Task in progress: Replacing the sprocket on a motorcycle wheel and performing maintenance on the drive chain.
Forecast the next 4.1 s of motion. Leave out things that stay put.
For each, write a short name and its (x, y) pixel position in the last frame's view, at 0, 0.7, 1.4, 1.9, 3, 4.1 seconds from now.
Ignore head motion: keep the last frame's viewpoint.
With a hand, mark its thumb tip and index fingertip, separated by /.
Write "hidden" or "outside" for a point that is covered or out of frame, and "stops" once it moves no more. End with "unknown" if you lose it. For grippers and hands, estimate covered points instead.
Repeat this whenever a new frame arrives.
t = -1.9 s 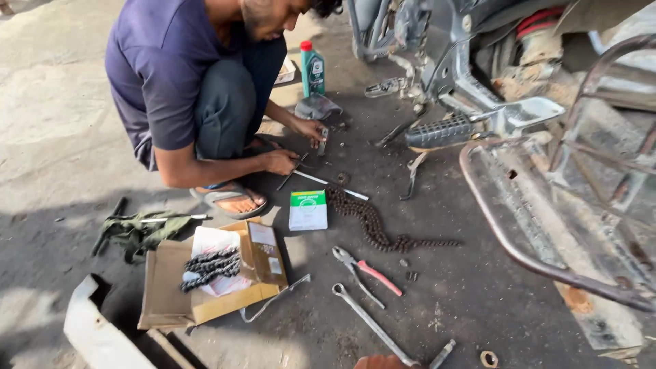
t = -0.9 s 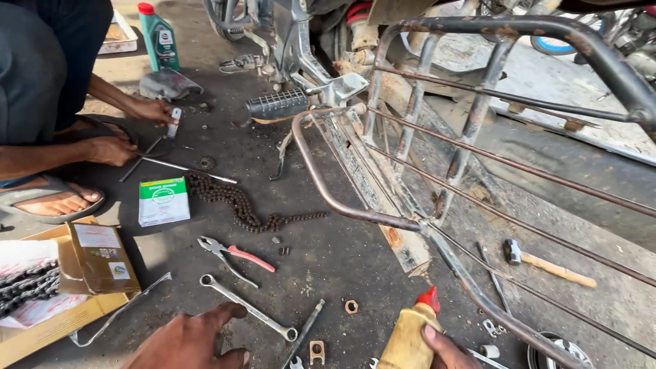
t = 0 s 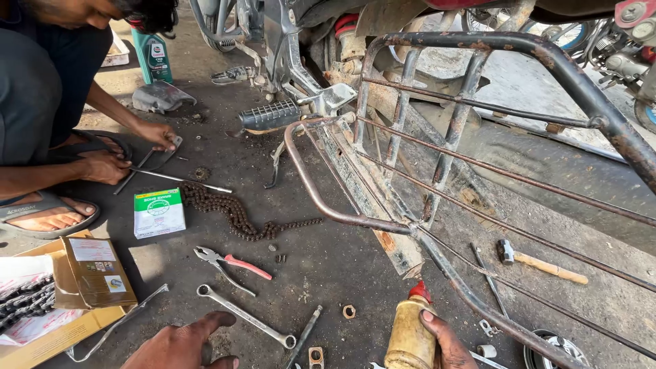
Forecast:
yellowish oil bottle with red nozzle: (412, 330) (418, 332) (414, 326) (413, 327) (431, 319) (417, 320)
right hand: (424, 312)/(409, 313) (431, 315)/(413, 317) (429, 306)/(410, 306) (426, 309)/(407, 310) (444, 295)/(421, 299) (428, 297)/(408, 300)

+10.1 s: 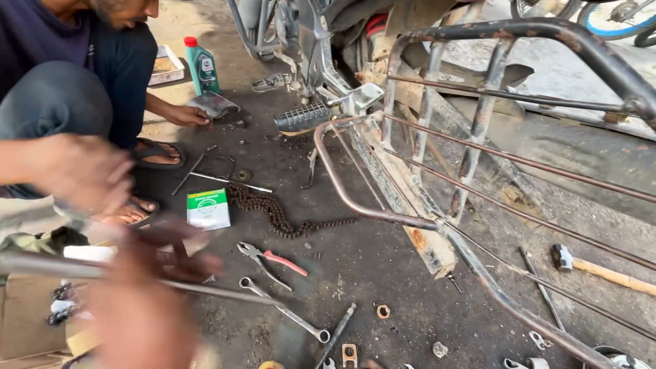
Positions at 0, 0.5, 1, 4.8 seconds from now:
long T-handle socket wrench with black handle: (144, 279) (380, 343) (508, 350) hidden
left hand: (121, 230)/(170, 235) (341, 262)/(355, 266) outside/(513, 351) unknown

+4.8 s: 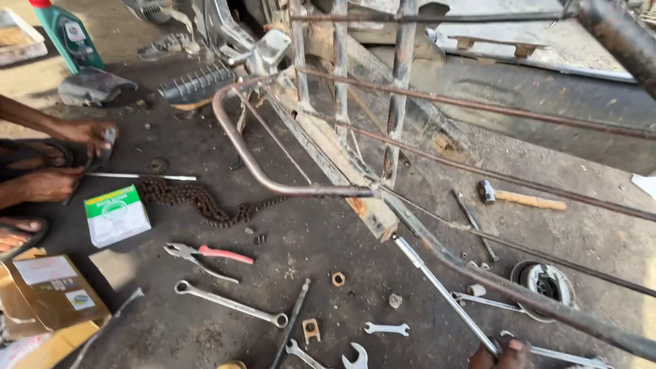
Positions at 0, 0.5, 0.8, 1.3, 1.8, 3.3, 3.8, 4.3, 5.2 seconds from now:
long T-handle socket wrench with black handle: hidden (454, 320) (458, 322) (464, 303) (469, 303) (463, 312) (473, 315) (472, 316) (475, 321)

